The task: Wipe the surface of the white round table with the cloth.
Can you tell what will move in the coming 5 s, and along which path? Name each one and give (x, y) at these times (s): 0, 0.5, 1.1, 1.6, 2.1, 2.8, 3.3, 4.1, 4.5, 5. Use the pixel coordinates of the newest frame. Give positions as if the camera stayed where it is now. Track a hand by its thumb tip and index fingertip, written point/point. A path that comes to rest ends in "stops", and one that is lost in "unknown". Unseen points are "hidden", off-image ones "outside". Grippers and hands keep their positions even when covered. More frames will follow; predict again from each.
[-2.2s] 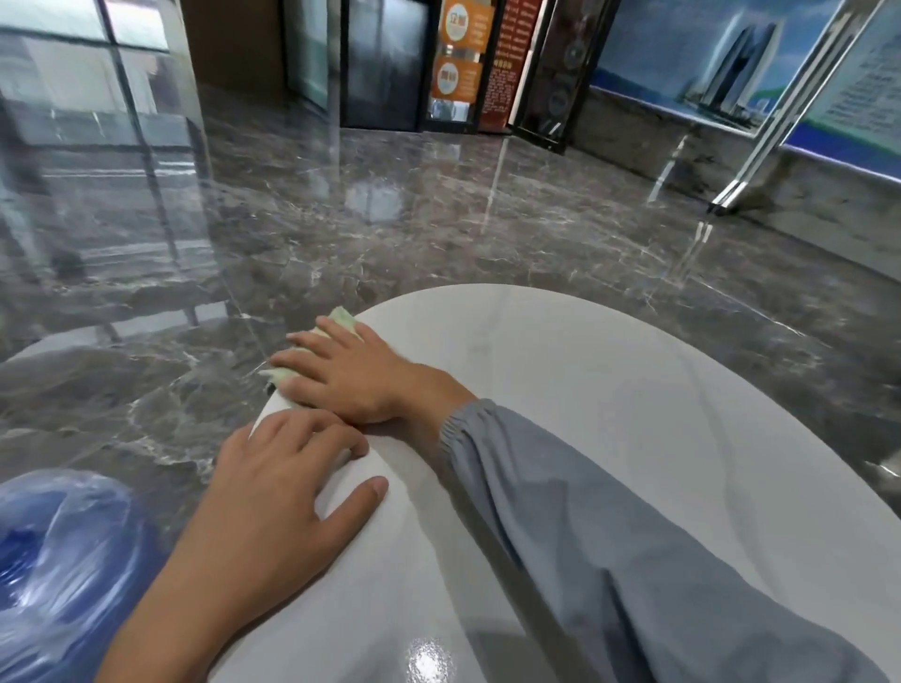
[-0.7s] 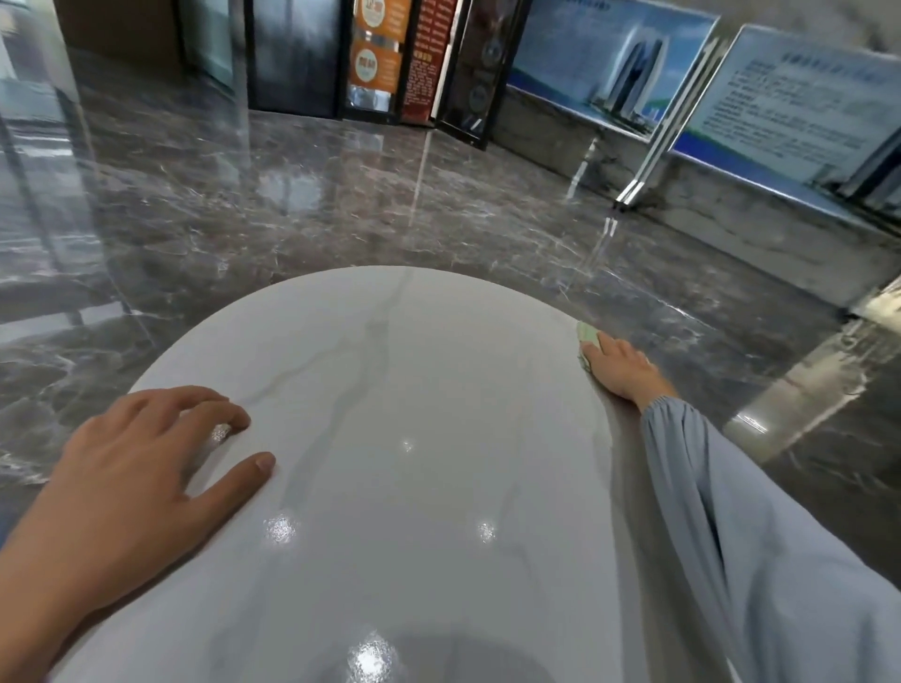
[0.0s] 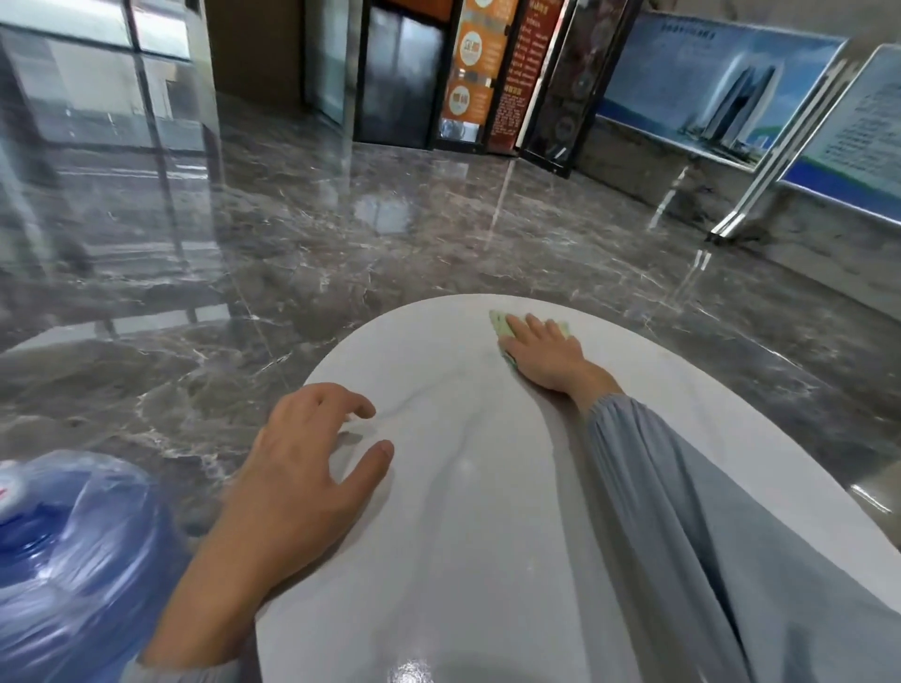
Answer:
light green cloth: (527, 337) (350, 461) (379, 411) (368, 432) outside (369, 380) (368, 576) (468, 584) outside outside
left hand: (383, 451)/(375, 421) (268, 399)/(280, 370) (246, 393)/(288, 381) (263, 394)/(301, 382) (339, 412)/(355, 424) (288, 386)/(323, 372) (239, 405)/(279, 389) (360, 536)/(386, 509) (426, 553)/(404, 529) (413, 565)/(388, 550)
right hand: (506, 340)/(511, 317) (303, 504)/(283, 445) (352, 423)/(347, 377) (334, 453)/(314, 406) outside/(381, 655) (327, 393)/(321, 358) (309, 635)/(278, 553) (434, 615)/(407, 536) outside outside/(463, 672)

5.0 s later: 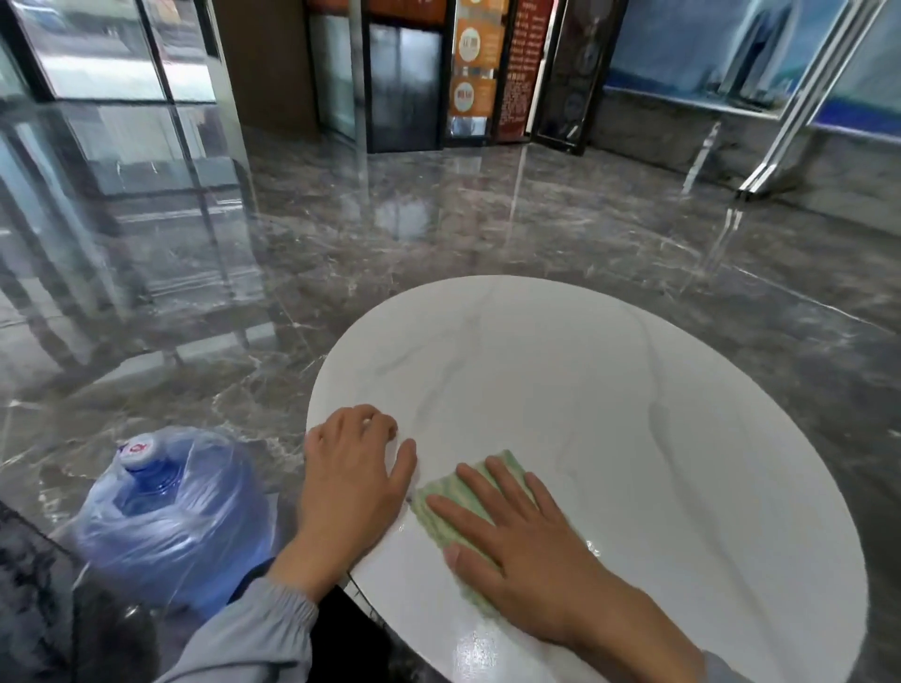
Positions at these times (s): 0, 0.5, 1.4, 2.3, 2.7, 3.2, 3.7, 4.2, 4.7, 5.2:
light green cloth: (481, 517) (447, 326) (707, 432) (598, 411) (497, 422) (737, 522) (577, 656) (710, 598) (786, 549) (567, 379)
left hand: (403, 445)/(390, 443) (399, 445)/(385, 434) (406, 443)/(391, 433) (407, 442)/(390, 433) (401, 443)/(385, 432) (411, 447)/(390, 437) (405, 449)/(387, 435) (449, 467)/(433, 446) (537, 459)/(523, 430) (526, 452)/(525, 424)
right hand: (454, 545)/(429, 491) (429, 331)/(426, 313) (676, 432)/(678, 405) (574, 414)/(574, 385) (471, 438)/(465, 401) (706, 521)/(701, 474) outside/(520, 605) (666, 600)/(656, 533) (755, 544)/(747, 498) (541, 384)/(540, 358)

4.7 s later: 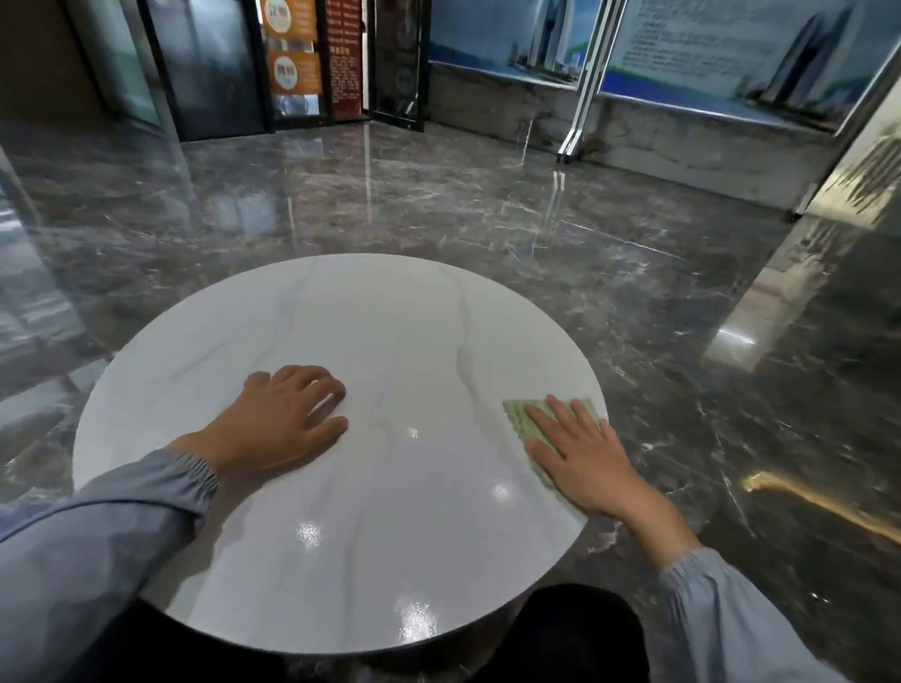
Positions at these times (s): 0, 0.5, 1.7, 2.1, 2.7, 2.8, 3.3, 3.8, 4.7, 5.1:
light green cloth: (555, 434) (382, 341) (280, 316) (449, 287) (318, 275) (242, 295) (457, 279) (441, 272) (456, 327) (497, 405)
right hand: (532, 437)/(528, 403) (355, 351)/(355, 327) (260, 328)/(254, 310) (432, 287)/(435, 276) (301, 283)/(298, 268) (226, 306)/(214, 291) (439, 281)/(445, 270) (421, 277)/(426, 264) (437, 330)/(435, 310) (474, 416)/(466, 381)

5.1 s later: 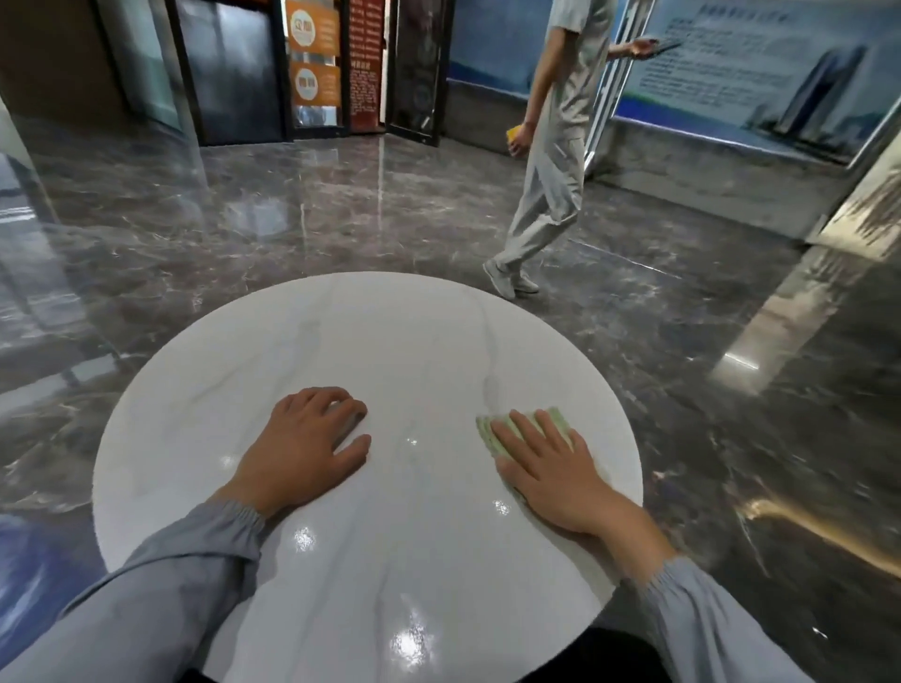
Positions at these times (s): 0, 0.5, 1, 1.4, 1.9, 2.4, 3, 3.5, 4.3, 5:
light green cloth: (529, 445) (522, 465) (537, 520) (564, 504) (546, 555) (477, 550) (381, 605) (476, 417) (413, 478) (418, 433)
left hand: (363, 440)/(357, 421) (364, 441)/(358, 420) (366, 439)/(359, 419) (365, 440)/(359, 419) (366, 438)/(359, 416) (365, 439)/(359, 416) (364, 437)/(360, 415) (362, 436)/(361, 417) (345, 418)/(359, 417) (343, 412)/(354, 403)
right hand: (506, 456)/(496, 417) (497, 479)/(488, 438) (507, 546)/(492, 490) (542, 519)/(531, 470) (510, 579)/(496, 513) (453, 570)/(437, 509) (359, 671)/(324, 604) (451, 428)/(446, 396) (385, 505)/(369, 457) (393, 454)/(383, 417)

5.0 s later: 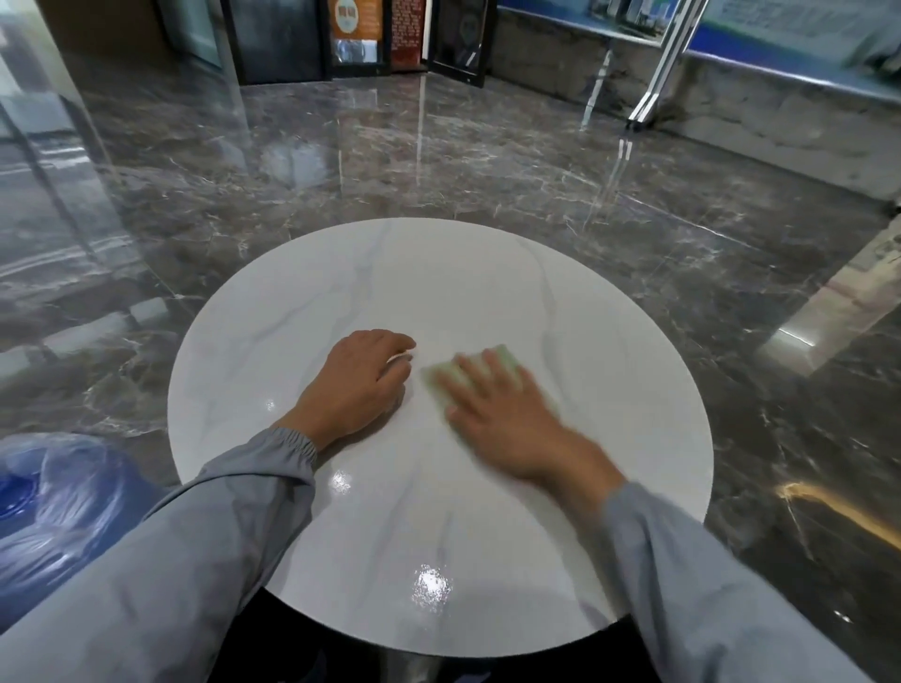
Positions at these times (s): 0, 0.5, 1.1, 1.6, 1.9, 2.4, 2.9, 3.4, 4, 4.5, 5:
light green cloth: (476, 386) (519, 353) (434, 376) (292, 485) (482, 323) (360, 363) (301, 410) (433, 313) (447, 305) (338, 337) (243, 362)
left hand: (401, 360)/(409, 351) (248, 373)/(250, 365) (233, 374)/(241, 370) (222, 364)/(240, 367) (225, 362)/(241, 367) (208, 352)/(234, 356) (175, 349)/(211, 341) (182, 351)/(213, 348) (169, 352)/(198, 339) (165, 351)/(191, 336) (159, 354)/(172, 333)
right hand: (451, 405)/(438, 367) (494, 352)/(493, 329) (419, 381)/(407, 346) (263, 530)/(229, 479) (459, 325)/(463, 304) (347, 371)/(335, 343) (257, 444)/(241, 400) (408, 321)/(411, 296) (423, 312)/(428, 289) (328, 342)/(318, 312) (203, 399)/(171, 369)

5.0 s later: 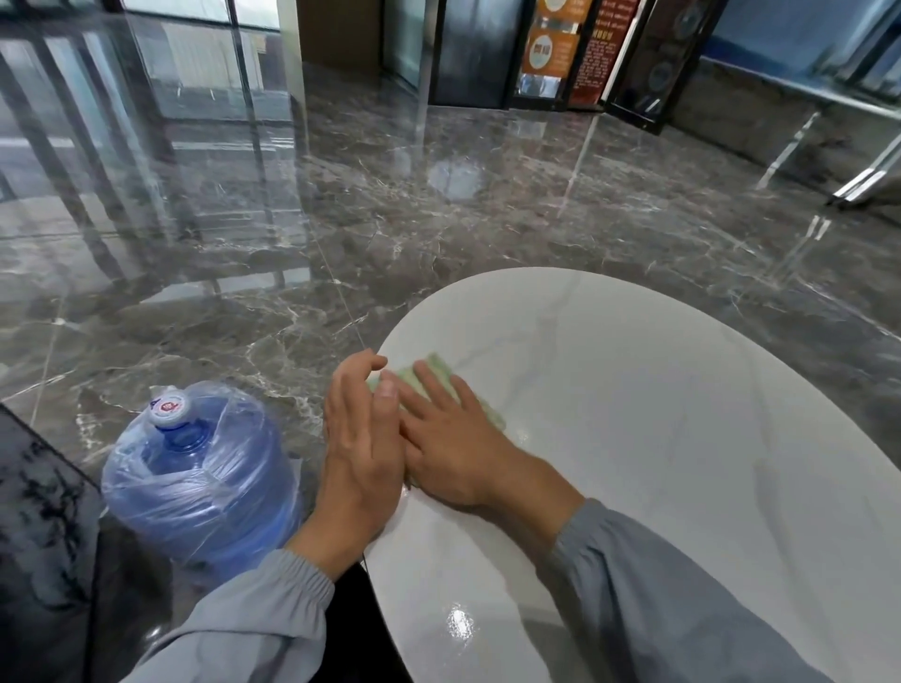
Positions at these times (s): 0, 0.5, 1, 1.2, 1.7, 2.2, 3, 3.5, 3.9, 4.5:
light green cloth: (429, 403) (476, 363) (628, 399) (757, 446) (576, 370) (566, 319) (584, 288) (577, 284) (655, 307) (652, 347)
left hand: (378, 387)/(386, 362) (375, 388)/(378, 360) (429, 405)/(430, 402) (445, 418)/(443, 425) (441, 425)/(438, 427) (435, 407)/(428, 410) (474, 394)/(479, 373) stops
right hand: (387, 431)/(364, 389) (443, 374)/(436, 338) (604, 396)/(603, 365) (734, 445)/(737, 414) (546, 369)/(550, 340) (542, 319)/(544, 300) (567, 286)/(567, 273) (560, 283)/(557, 269) (637, 305)/(638, 292) (633, 346)/(629, 323)

